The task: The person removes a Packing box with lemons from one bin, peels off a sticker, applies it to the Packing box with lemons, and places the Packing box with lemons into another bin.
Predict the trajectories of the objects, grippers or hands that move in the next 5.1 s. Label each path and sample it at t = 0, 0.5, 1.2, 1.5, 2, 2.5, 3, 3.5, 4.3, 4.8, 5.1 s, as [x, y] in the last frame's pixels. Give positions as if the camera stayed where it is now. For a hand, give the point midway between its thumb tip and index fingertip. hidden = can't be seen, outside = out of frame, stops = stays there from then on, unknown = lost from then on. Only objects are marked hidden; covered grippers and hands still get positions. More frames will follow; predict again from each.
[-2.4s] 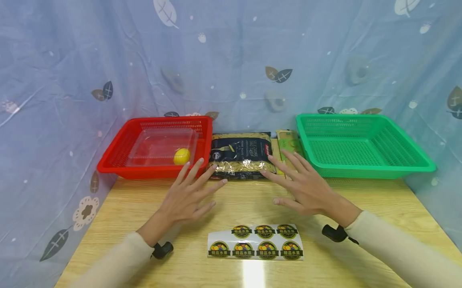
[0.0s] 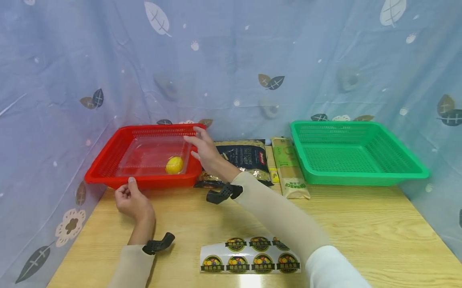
clear plastic box with a lemon: [155, 155] [155, 155] [155, 155] [155, 155] [152, 157] [150, 157] [147, 156] [143, 149] [148, 144] [160, 145] [173, 148]
right hand: [188, 131] [184, 136] [179, 140] [181, 142] [176, 153] [177, 153] [176, 150] [173, 144] [180, 133] [197, 135] [210, 137]

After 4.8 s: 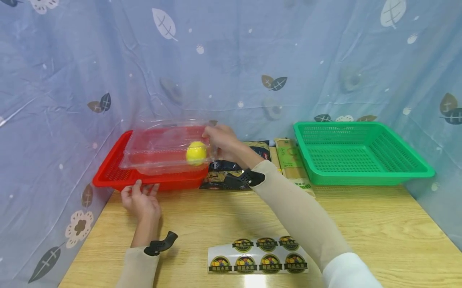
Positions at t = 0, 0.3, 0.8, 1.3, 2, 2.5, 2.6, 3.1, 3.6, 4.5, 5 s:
clear plastic box with a lemon: [170, 146] [182, 149] [198, 159] [215, 168] [233, 184] [240, 192] [242, 193] [247, 201] stops
right hand: [204, 137] [217, 138] [236, 147] [256, 155] [273, 171] [281, 178] [282, 180] [283, 187] stops

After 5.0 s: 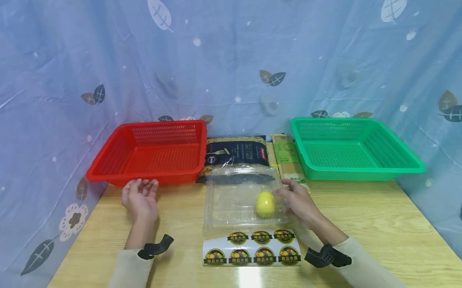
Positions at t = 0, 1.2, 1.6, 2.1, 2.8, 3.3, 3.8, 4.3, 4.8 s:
round black fruit sticker: [238, 238] [238, 238] [238, 238] [240, 240] [241, 246] [240, 247] [240, 248] stops
white sheet of stickers: [252, 249] [252, 249] [252, 248] [253, 254] [254, 260] stops
left hand: [138, 180] [200, 231] [218, 245] [223, 253] [226, 251] [225, 252] stops
right hand: [281, 185] [291, 205] [262, 241] [251, 254] [243, 245] [243, 246] [243, 249] [244, 247] [245, 251]

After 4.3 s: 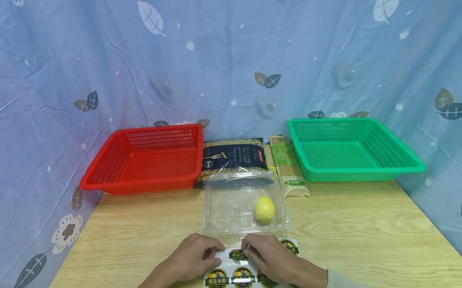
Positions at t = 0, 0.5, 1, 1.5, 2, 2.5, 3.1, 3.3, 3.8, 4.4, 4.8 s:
round black fruit sticker: [239, 255] [238, 257] [240, 254] [242, 240] [245, 217] [248, 204] [245, 198] stops
left hand: [224, 260] [223, 261] [219, 261] [220, 247] [234, 224] [238, 208] [236, 200] stops
right hand: [244, 253] [246, 258] [249, 253] [251, 238] [253, 217] [257, 203] [252, 196] [252, 195] [250, 194] [249, 195] [249, 199]

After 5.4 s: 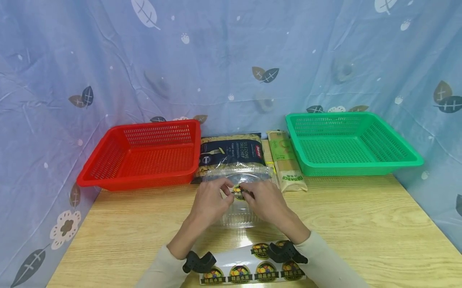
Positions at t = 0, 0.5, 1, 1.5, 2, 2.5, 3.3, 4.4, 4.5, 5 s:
left hand: [234, 193] [232, 192] [231, 192] [223, 186] [211, 182] [205, 191] [207, 190] [208, 194] stops
right hand: [242, 191] [242, 189] [247, 182] [257, 174] [269, 171] [301, 154] [377, 156] unknown

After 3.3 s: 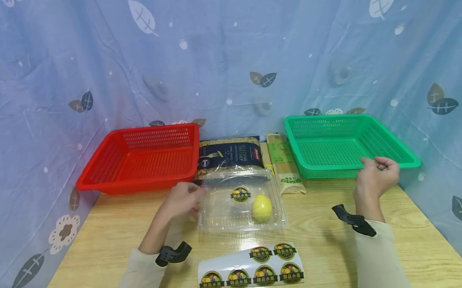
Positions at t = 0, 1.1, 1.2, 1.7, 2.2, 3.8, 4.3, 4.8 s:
clear plastic box with a lemon: [241, 200] [242, 201] [242, 201] [244, 201] [248, 200] [270, 167] [273, 159] [274, 150]
round black fruit sticker: [240, 194] [240, 195] [240, 195] [242, 194] [248, 194] [268, 161] [272, 152] [273, 142]
left hand: [206, 193] [207, 197] [207, 196] [209, 196] [213, 194] [234, 163] [239, 154] [241, 143]

